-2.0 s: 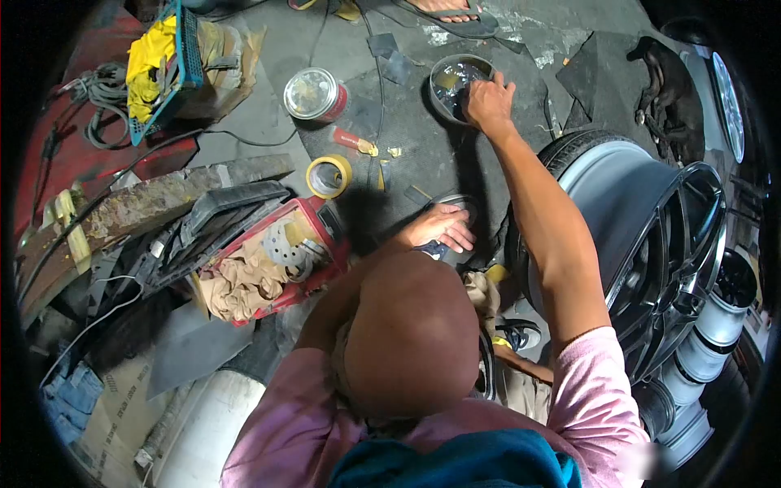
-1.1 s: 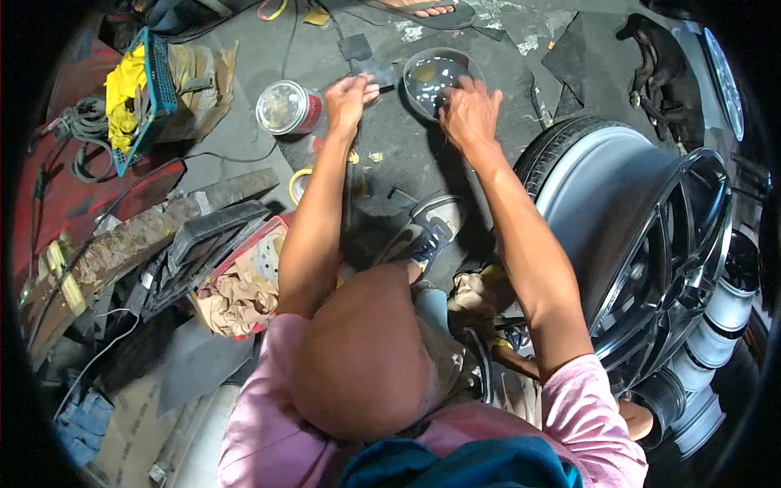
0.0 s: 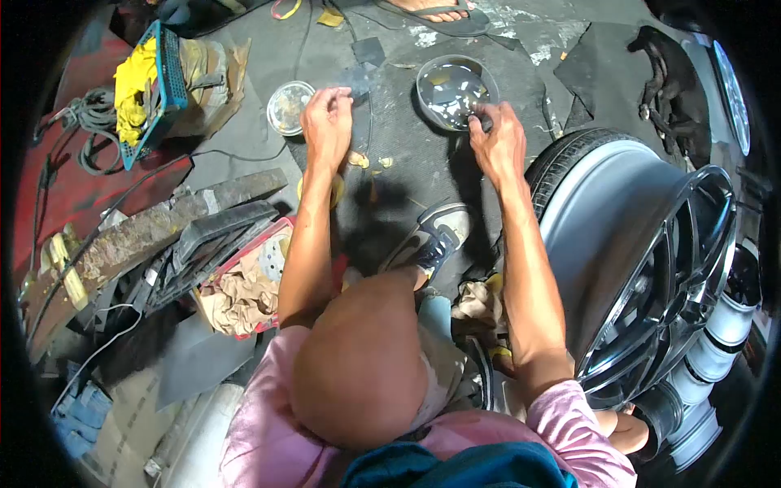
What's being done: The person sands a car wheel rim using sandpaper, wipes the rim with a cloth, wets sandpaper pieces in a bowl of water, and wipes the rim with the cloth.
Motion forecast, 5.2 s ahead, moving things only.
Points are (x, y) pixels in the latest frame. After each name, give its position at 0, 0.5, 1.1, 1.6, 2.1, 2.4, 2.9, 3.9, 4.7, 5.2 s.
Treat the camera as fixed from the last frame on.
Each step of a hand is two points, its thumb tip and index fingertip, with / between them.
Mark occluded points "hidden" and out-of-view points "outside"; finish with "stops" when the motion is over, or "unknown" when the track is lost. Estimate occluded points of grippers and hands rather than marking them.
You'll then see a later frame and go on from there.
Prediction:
olive-yellow sandpaper piece: hidden (472, 105) (487, 129) (483, 124) (492, 131) (484, 133) (479, 106) (463, 105) (478, 114) (450, 110)
gray sandpaper piece with tan back: (355, 83) (356, 199) stops
pale yellow sandpaper square: hidden (355, 123) (366, 126) (375, 129) stops
left hand: (344, 95)/(347, 92) (360, 221)/(358, 213) (366, 133)/(356, 116) (364, 158)/(362, 149) (373, 161)/(368, 140) (398, 184)/(394, 170) (434, 205)/(433, 195) (451, 216)/(451, 212) (451, 217)/(451, 213) (445, 207)/(447, 202)
right hand: (474, 120)/(477, 112) (471, 117)/(476, 117) (487, 127)/(488, 124) (497, 131)/(496, 126) (497, 135)/(499, 134) (497, 140)/(495, 127) (483, 122)/(488, 107) (464, 103)/(468, 100) (482, 101)/(488, 102) (466, 126)/(471, 121)

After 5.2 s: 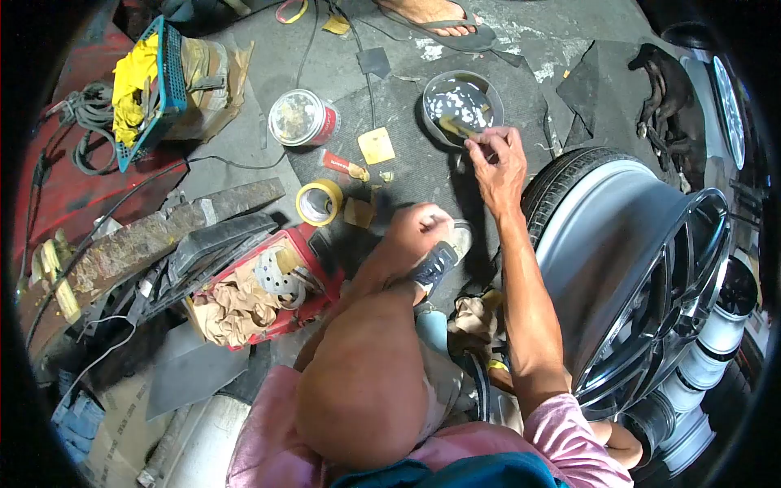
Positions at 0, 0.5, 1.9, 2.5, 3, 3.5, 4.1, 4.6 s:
dark sandpaper piece with olive back: hidden hidden hidden (471, 131) (479, 146) (489, 214) (489, 341) (561, 386)
olive-yellow sandpaper piece: (456, 128) (440, 137) (437, 142) (447, 131) (450, 138) hidden hidden hidden
left hand: (448, 225)/(449, 220) (434, 146)/(438, 151) (437, 153)/(436, 149) (457, 138)/(457, 149) (459, 153)/(459, 156) (442, 186)/(442, 189) (495, 229)/(489, 231) (555, 477)/(549, 459)
right hand: (472, 145)/(477, 139) (465, 163)/(468, 157) (470, 115)/(473, 108) (473, 157)/(479, 149) (482, 149)/(487, 151) (495, 213)/(492, 212) (484, 344)/(485, 343) (550, 392)/(555, 386)

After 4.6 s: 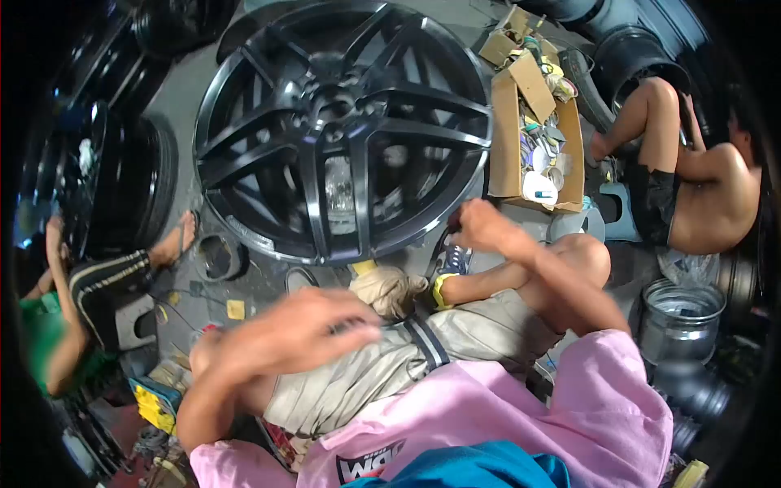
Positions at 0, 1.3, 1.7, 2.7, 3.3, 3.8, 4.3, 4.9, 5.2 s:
beige cloth: (388, 290) (419, 315) (187, 214) hidden (157, 172) (288, 137) (541, 130) (524, 140) (478, 155)
dark sandpaper piece with olive back: (455, 221) (531, 145) (516, 102) (500, 92) (537, 112) (543, 127) (555, 156) (548, 116) (539, 134)
left hand: (367, 335)/(361, 324) (138, 287)/(178, 271) (111, 141)/(111, 147) (202, 128)/(194, 159) (159, 107)/(147, 85) outside (561, 104)/(543, 101) (540, 94)/(527, 85) (471, 48)/(460, 63)
right hand: (454, 239)/(457, 227) (537, 147)/(540, 137) (520, 87)/(512, 99) (503, 71)/(492, 85) (539, 108)/(542, 102) (546, 123)/(540, 116) (559, 130)/(543, 123) (546, 128)/(523, 123) (557, 134)/(536, 124)

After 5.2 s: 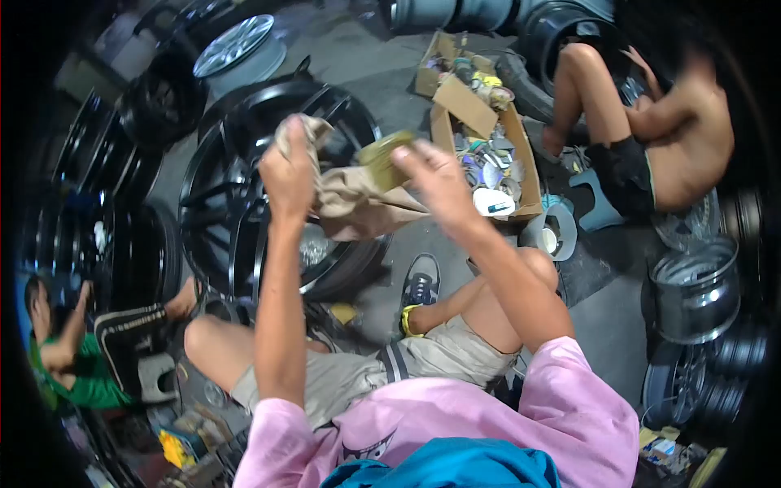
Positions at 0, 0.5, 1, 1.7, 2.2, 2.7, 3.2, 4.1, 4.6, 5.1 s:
beige cloth: (348, 195) (334, 244) (327, 241) (340, 236) (345, 240) stops
dark sandpaper piece with olive back: (388, 159) (420, 183) (411, 192) (395, 194) (390, 188) (392, 188) (393, 189) (388, 186) stops
left hand: (298, 122)/(313, 130) (362, 180)/(350, 172) (343, 171)/(329, 163) (355, 156)/(343, 160) stops
right hand: (400, 152)/(389, 150) (413, 182)/(420, 178) (393, 194)/(401, 196) (372, 193)/(385, 197) (372, 190)/(385, 194) (375, 193)/(389, 193) (375, 194)/(389, 195) (371, 193)/(385, 193) stops

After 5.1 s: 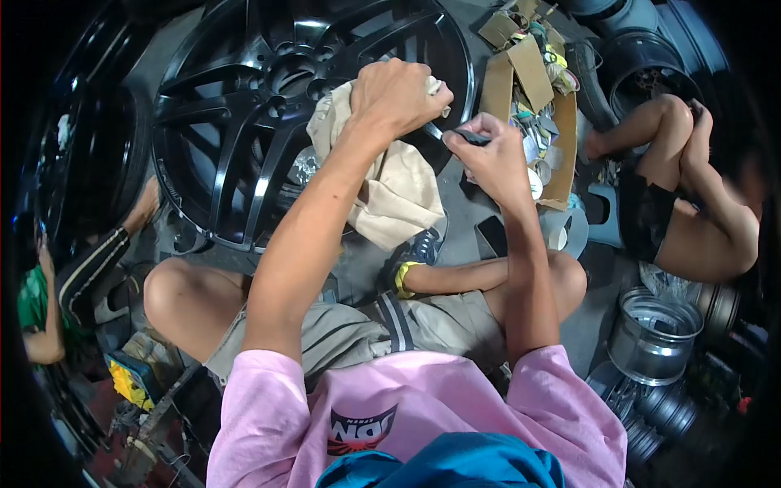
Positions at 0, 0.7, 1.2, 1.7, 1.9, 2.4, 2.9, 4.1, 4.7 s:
beige cloth: (390, 189) (389, 189) (389, 189) (390, 188) (384, 186) (374, 176) stops
dark sandpaper piece with olive back: (471, 138) (477, 142) (480, 147) (483, 146) (509, 151) (530, 155) (510, 158) (461, 145) (459, 143)
left hand: (444, 90)/(419, 83) (443, 91)/(419, 80) (443, 90)/(418, 83) (446, 92)/(422, 80) (453, 96)/(427, 89) (436, 109)/(416, 86) (460, 152)/(422, 95) (437, 93)/(411, 80) (438, 94)/(410, 83)
right hand: (449, 139)/(463, 147) (451, 140)/(465, 146) (455, 147)/(466, 153) (460, 148)/(471, 152) (488, 144)/(490, 147) (540, 159)/(538, 132) (492, 164)/(508, 158) (451, 163)/(453, 145) (452, 161)/(453, 148)

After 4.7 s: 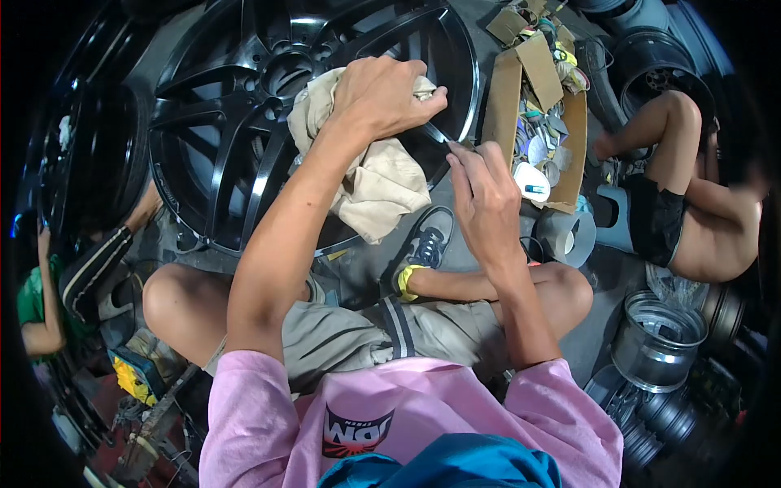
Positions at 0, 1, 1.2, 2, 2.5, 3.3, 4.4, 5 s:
dark sandpaper piece with olive back: (463, 148) (469, 156) (463, 152) (460, 159) (441, 181) (462, 156) (449, 142) (460, 164)
right hand: (455, 167)/(457, 152) (458, 177)/(457, 151) (455, 174)/(452, 146) (456, 185)/(451, 160) (447, 200)/(440, 176) (457, 177)/(454, 152) (450, 166)/(445, 141) (456, 181)/(453, 156)

